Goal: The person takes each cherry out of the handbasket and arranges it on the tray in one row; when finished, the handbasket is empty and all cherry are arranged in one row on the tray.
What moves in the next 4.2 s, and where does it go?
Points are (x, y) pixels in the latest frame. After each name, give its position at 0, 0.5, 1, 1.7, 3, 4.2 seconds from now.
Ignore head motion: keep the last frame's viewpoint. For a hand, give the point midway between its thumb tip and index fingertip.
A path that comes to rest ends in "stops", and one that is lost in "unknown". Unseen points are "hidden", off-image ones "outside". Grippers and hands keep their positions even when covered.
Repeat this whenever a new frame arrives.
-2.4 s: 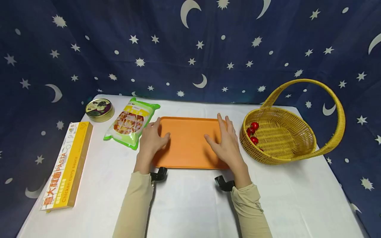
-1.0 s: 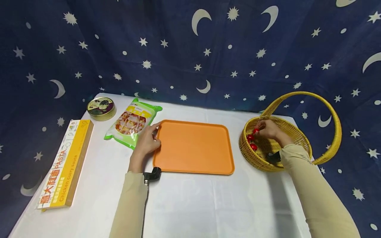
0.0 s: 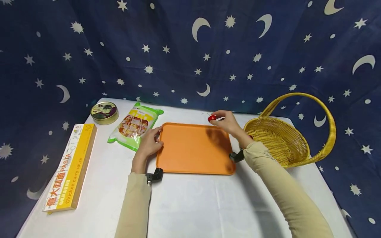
red cherry with stem: (211, 119) (188, 126) (182, 126) stops
right hand: (213, 119) (189, 127) (183, 128) (182, 128) (186, 128) (254, 126)

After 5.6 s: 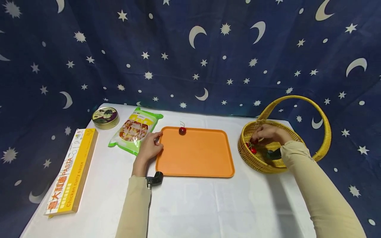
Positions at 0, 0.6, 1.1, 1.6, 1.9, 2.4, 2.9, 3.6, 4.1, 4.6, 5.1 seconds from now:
red cherry with stem: (249, 143) (261, 127) (219, 124) (193, 132) (190, 132) stops
right hand: (254, 140) (261, 126) (221, 123) (195, 129) (192, 130) (192, 130) (193, 130) (191, 133) (198, 129) (234, 121) unknown

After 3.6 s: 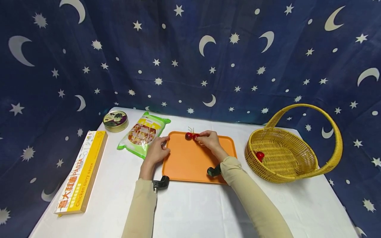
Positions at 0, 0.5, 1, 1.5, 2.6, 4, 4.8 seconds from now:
red cherry with stem: (260, 155) (260, 155) (260, 155) (260, 155) (265, 141) (209, 136) (205, 137)
right hand: (198, 138) (205, 134) (242, 127) unknown

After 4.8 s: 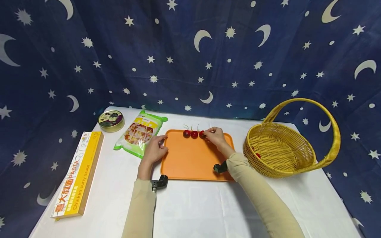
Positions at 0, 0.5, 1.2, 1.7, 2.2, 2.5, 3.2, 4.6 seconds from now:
red cherry with stem: (258, 156) (258, 156) (258, 156) (258, 156) (258, 156) (257, 152) (256, 144) (210, 134)
right hand: (206, 133) (207, 134) (210, 133) (242, 122) (259, 147) (259, 157) (259, 143) (212, 134)

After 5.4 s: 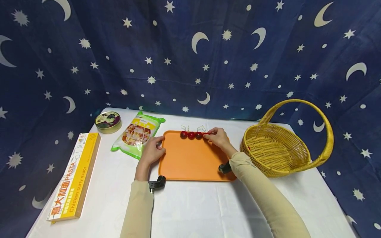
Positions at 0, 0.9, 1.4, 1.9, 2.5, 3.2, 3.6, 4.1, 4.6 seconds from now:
red cherry with stem: hidden hidden hidden hidden hidden (258, 131) (252, 122) (225, 128) (213, 136)
right hand: (207, 136) (230, 125) (255, 137) (251, 148) (251, 146) (259, 128) (252, 120) (225, 127) (215, 135)

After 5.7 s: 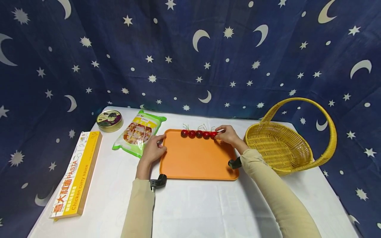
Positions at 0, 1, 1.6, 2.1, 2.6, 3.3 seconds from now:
red cherry with stem: hidden hidden hidden (255, 139) (254, 131) (225, 127)
right hand: (217, 135) (260, 146) (259, 157) (258, 137) (256, 128) (228, 128)

